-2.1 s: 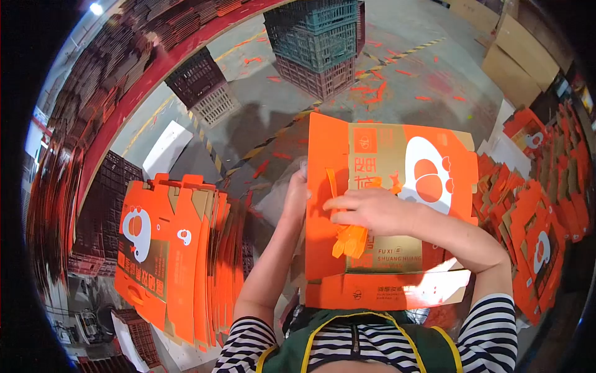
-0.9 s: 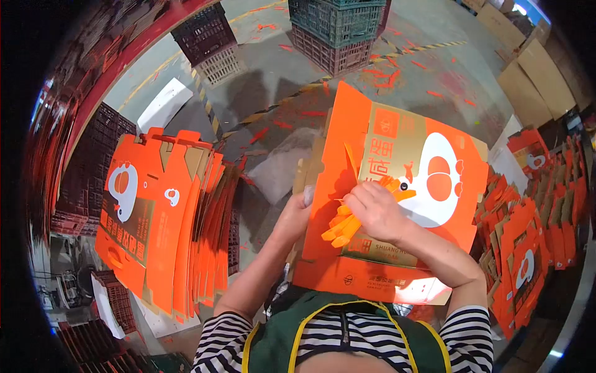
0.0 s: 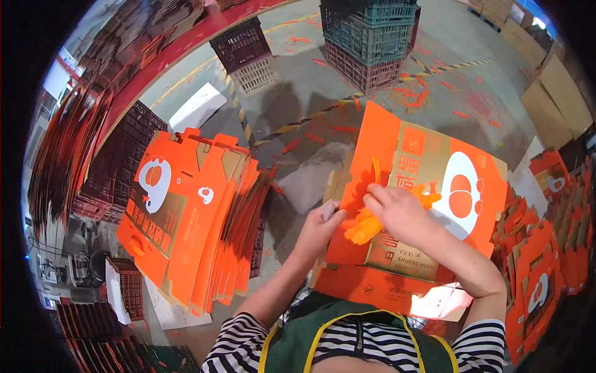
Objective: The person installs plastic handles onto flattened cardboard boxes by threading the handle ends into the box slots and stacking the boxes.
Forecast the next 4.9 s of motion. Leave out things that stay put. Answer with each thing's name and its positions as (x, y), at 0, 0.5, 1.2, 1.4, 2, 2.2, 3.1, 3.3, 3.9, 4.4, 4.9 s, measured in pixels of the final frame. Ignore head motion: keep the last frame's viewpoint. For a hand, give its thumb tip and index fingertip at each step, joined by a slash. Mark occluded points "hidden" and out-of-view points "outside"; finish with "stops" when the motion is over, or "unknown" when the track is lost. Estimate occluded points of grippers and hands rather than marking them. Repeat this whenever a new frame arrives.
flattened orange printed cardboard box: (416, 207) (421, 210) (182, 205) (166, 209) (160, 193) stops
bunch of orange plastic handles: (382, 216) (392, 218) (369, 297) (353, 293) (371, 297) (394, 290) (440, 265) (464, 223) (467, 204) (460, 254) (543, 131)
bunch of white plastic handle retainers: (329, 210) (333, 214) (133, 284) (138, 280) hidden hidden (362, 244) (407, 181) (421, 163) (461, 146) outside
orange plastic handle: (375, 177) (384, 180) (126, 249) (124, 251) hidden hidden hidden hidden hidden hidden hidden
left hand: (344, 213)/(344, 215) (354, 216)/(362, 213) (134, 275)/(139, 264) (131, 267)/(136, 260) (260, 292)/(262, 275) (354, 280)/(356, 282) (372, 249)/(376, 246) (401, 179)/(405, 171) (415, 162)/(422, 161) (457, 141)/(454, 145) outside
right hand: (380, 212)/(377, 203) (393, 216)/(386, 207) (367, 275)/(345, 267) (356, 274)/(334, 268) (357, 301)/(360, 292) (386, 291)/(388, 268) (433, 262)/(437, 249) (457, 222)/(458, 216) (467, 210)/(454, 200) (480, 277)/(478, 276) (547, 135)/(547, 139)

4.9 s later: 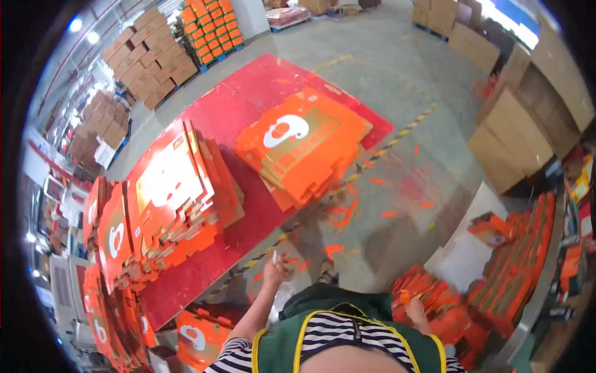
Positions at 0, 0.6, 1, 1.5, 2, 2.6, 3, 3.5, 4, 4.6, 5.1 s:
bunch of orange plastic handles: (407, 298) (368, 104) (348, 106) (342, 115) (348, 115) (352, 122) (342, 120) (369, 44) (349, 51) (374, 50) (420, 97)
bunch of white plastic handle retainers: (276, 258) (248, 193) (251, 186) (249, 181) (265, 196) (268, 179) (262, 106) (335, 78) (348, 79) (314, 153) (345, 142)
stack of flattened orange boxes: (303, 145) (303, 145) (304, 142) (299, 148) (306, 150) (310, 155) (299, 127) (361, 79) (360, 85) (365, 101) (382, 121)
flattened orange printed cardboard box: hidden hidden hidden hidden hidden hidden hidden (338, 85) (335, 92) (353, 101) (381, 117)
left hand: (280, 253)/(285, 254) (251, 187)/(250, 193) (251, 178)/(256, 184) (250, 175)/(259, 184) (267, 191)/(278, 194) (273, 170)/(282, 173) (271, 101)/(278, 100) (344, 75)/(338, 70) (351, 78)/(336, 69) (317, 151)/(317, 155) (349, 137)/(343, 148)
right hand: (406, 304)/(409, 303) (365, 105)/(366, 105) (338, 102)/(337, 109) (330, 110)/(332, 117) (338, 111)/(339, 117) (345, 122)/(346, 123) (338, 123)/(339, 127) (363, 49)/(362, 55) (346, 60)/(355, 59) (371, 59)/(374, 56) (412, 97)/(415, 100)

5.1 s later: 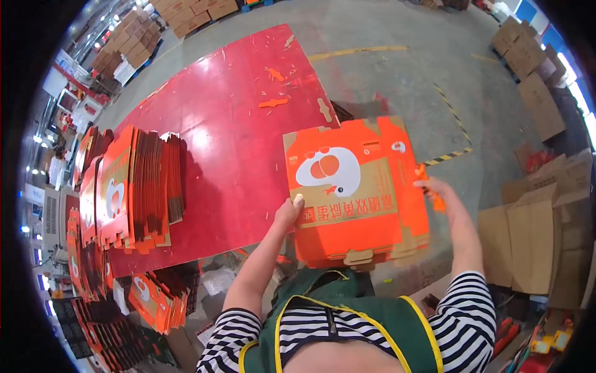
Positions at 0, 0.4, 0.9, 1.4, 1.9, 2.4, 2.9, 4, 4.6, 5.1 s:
bunch of orange plastic handles: (428, 186) (426, 199) (389, 272) outside outside outside hidden (224, 360) (237, 370) outside
stack of flattened orange boxes: (356, 194) (356, 198) (322, 233) (299, 330) (258, 359) (238, 358) (241, 334) (215, 345) (227, 347) (224, 356)
flattened orange printed cardboard box: (356, 189) (357, 193) (322, 232) (298, 334) (258, 362) (239, 360) (240, 335) (214, 346) (226, 348) (223, 356)
left hand: (301, 198)/(295, 203) (307, 189)/(304, 204) (269, 225)/(267, 230) (251, 277)/(245, 274) (257, 322)/(252, 316) (230, 326)/(223, 323) (244, 318)/(244, 309) (214, 344)/(213, 331) (219, 336)/(221, 326) (224, 347)/(229, 338)
right hand: (415, 182)/(420, 185) (414, 189)/(413, 194) (382, 262)/(382, 258) outside/(312, 372) outside outside (233, 367)/(235, 366) (224, 357)/(225, 354) (229, 356)/(230, 356) outside

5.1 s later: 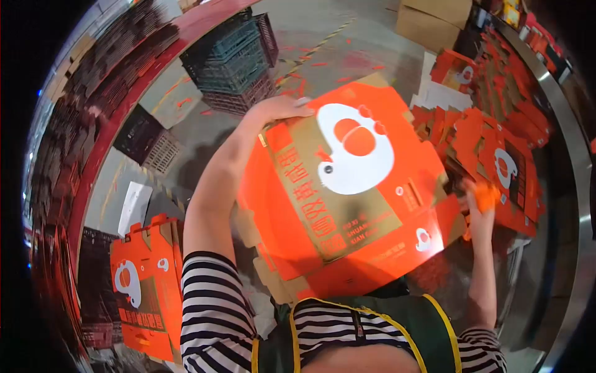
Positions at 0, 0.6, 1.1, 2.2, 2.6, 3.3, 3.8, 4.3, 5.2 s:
bunch of orange plastic handles: (484, 198) (476, 163) (445, 169) (308, 154) (302, 158) (305, 172) (319, 178) (321, 178) (288, 186)
bunch of white plastic handle retainers: hidden hidden hidden (257, 176) (261, 187) (266, 188) (230, 176) (218, 168) (231, 180)
stack of flattened orange boxes: (345, 196) (346, 193) (328, 209) (333, 198) stops
flattened orange printed cardboard box: (345, 191) (346, 187) (329, 203) (322, 190) stops
left hand: (316, 113)/(309, 106) (241, 221)/(244, 220) (269, 218)/(272, 214) (248, 174)/(264, 170) (273, 182)/(284, 188) (285, 187)/(286, 178) (230, 177)/(232, 181) (227, 163)/(238, 162) (249, 178)/(256, 175)
right hand: (471, 192)/(468, 181) (469, 167)/(468, 159) (433, 172)/(430, 164) (302, 169)/(300, 165) (293, 172)/(294, 170) (292, 184)/(299, 189) (318, 176)/(311, 172) (318, 177)/(312, 173) (283, 190)/(278, 185)

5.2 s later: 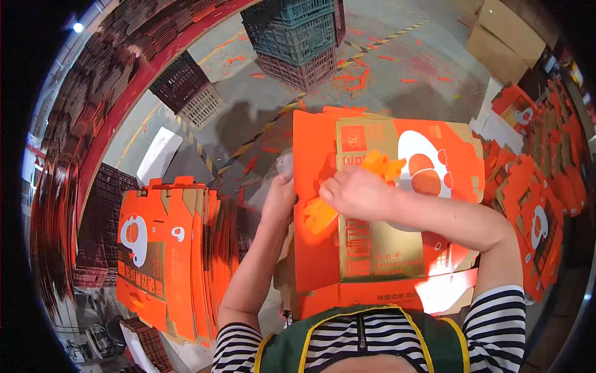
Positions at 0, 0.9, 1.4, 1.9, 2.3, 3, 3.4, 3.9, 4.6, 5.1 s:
bunch of orange plastic handles: (349, 193) (344, 156) (339, 171) (338, 167) (347, 157) (341, 158) (352, 175) (343, 188) (371, 234) (364, 234)
bunch of white plastic handle retainers: (284, 168) (288, 170) (292, 167) hidden hidden hidden hidden hidden (298, 177) (305, 206)
flattened orange printed cardboard box: (388, 214) (391, 213) (396, 214) (402, 204) (398, 205) (411, 193) (412, 199) (410, 201) (395, 214) (385, 206)
left hand: (306, 172)/(314, 169) (309, 175)/(317, 171) (316, 179)/(321, 170) (294, 182)/(303, 174) (284, 182)/(287, 172) (323, 172)/(326, 159) (305, 177)/(310, 165) (294, 183)/(300, 173) (308, 192)/(314, 190) (322, 217)/(330, 213)
right hand: (341, 195)/(338, 189) (347, 162)/(341, 159) (340, 174)/(336, 168) (328, 178)/(331, 177) (333, 179)/(334, 177) (324, 179)/(327, 176) (327, 192)/(325, 190) (328, 201)/(333, 195) (371, 225)/(349, 219) (361, 230)/(350, 225)

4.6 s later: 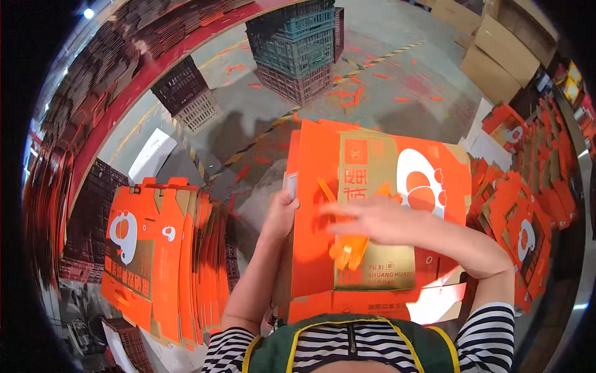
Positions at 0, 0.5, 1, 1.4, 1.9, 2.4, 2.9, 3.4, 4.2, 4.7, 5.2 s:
bunch of orange plastic handles: (359, 238) (352, 240) (349, 245) (345, 248) (344, 254) (345, 255) (347, 250) (341, 247) (329, 240) (363, 256) (341, 265)
bunch of white plastic handle retainers: (291, 185) (296, 211) (298, 228) (296, 229) (295, 235) (295, 240) (294, 237) (289, 233) (296, 242) (268, 249) (133, 321)
flattened orange printed cardboard box: (382, 222) (372, 213) (375, 215) (373, 215) (372, 214) (372, 216) (374, 219) (376, 219) (359, 227) (341, 230) (169, 251)
orange plastic handle: (328, 193) (330, 193) (335, 195) (334, 197) (332, 199) (333, 200) (334, 199) (334, 199) (325, 200) (293, 215) (120, 288)
left hand: (299, 200)/(305, 198) (311, 222)/(320, 219) (311, 240)/(319, 236) (310, 240)/(319, 236) (306, 242)/(317, 240) (304, 248)/(315, 245) (305, 244)/(315, 242) (306, 236)/(313, 231) (310, 250)/(312, 244) (281, 255)/(293, 253) (135, 315)/(139, 301)
right hand: (359, 230)/(338, 223) (349, 235)/(339, 230) (347, 246)/(346, 237) (347, 246)/(344, 240) (345, 250)/(341, 246) (343, 252)/(339, 244) (347, 247)/(344, 240) (345, 248)/(336, 239) (336, 237)/(324, 231) (369, 245)/(344, 230) (347, 252)/(321, 246)

